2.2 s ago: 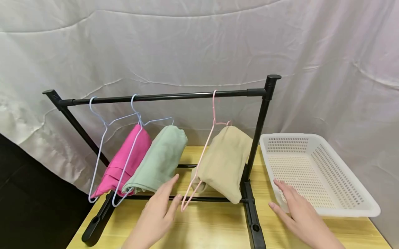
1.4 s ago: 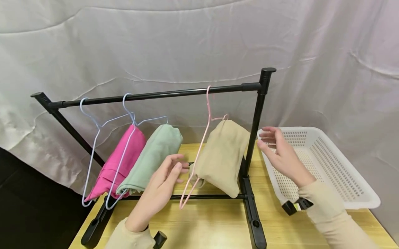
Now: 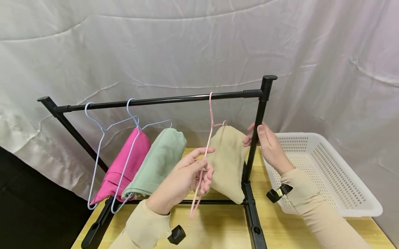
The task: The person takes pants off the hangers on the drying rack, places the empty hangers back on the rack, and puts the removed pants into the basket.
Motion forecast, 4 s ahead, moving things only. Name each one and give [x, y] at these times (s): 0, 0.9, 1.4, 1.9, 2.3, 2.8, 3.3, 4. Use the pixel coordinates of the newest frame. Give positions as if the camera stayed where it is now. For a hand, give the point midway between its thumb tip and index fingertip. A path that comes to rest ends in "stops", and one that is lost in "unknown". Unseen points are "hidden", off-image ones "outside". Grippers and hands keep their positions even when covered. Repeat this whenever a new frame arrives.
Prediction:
pink wire hanger: [209, 138] [206, 131] [204, 130] [202, 144] [200, 149] [199, 152] [200, 157] [203, 159]
beige folded pants: [227, 162] [224, 159] [224, 159] [220, 172] [221, 176] [221, 180] [220, 184] [223, 184]
left hand: [211, 153] [206, 148] [203, 150] [199, 165] [198, 172] [198, 179] [198, 183] [202, 183]
right hand: [255, 128] [255, 130] [255, 130] [255, 130] [262, 139] [252, 166] [239, 178] [229, 178]

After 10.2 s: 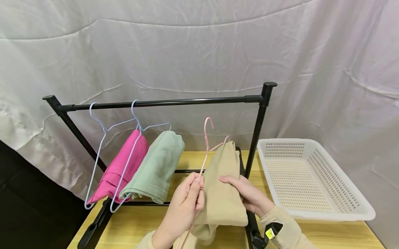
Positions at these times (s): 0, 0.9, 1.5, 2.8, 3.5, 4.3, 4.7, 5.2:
pink wire hanger: [205, 159] [205, 158] [206, 159] [199, 158] [185, 151] [203, 150] [205, 152] [205, 153]
beige folded pants: [223, 188] [217, 188] [220, 188] [220, 185] [228, 178] [229, 179] [228, 182] [227, 185]
left hand: [204, 183] [204, 183] [206, 183] [200, 178] [188, 172] [202, 178] [202, 182] [201, 183]
right hand: [220, 179] [221, 177] [216, 180] [219, 173] [237, 166] [242, 175] unknown

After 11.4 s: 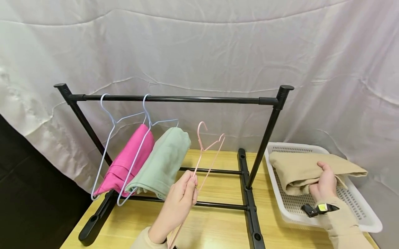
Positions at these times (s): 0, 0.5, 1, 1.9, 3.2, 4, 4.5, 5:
pink wire hanger: [200, 158] [199, 158] [201, 158] [206, 158] [213, 143] [223, 129] [225, 126] [229, 130]
beige folded pants: hidden [311, 178] [308, 181] [308, 182] [327, 187] stops
left hand: [199, 182] [199, 183] [200, 184] [203, 185] [212, 169] [225, 150] [228, 144] [233, 148]

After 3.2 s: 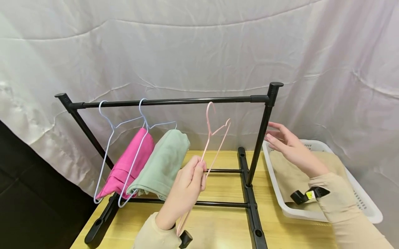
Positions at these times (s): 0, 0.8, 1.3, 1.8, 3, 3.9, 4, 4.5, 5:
pink wire hanger: [208, 142] [217, 128] [219, 125] [224, 129] [234, 134] [237, 136] stops
left hand: [207, 168] [219, 148] [222, 143] [228, 146] [238, 158] [209, 172] [203, 171] [175, 167] [146, 152]
right hand: [268, 130] [260, 129] stops

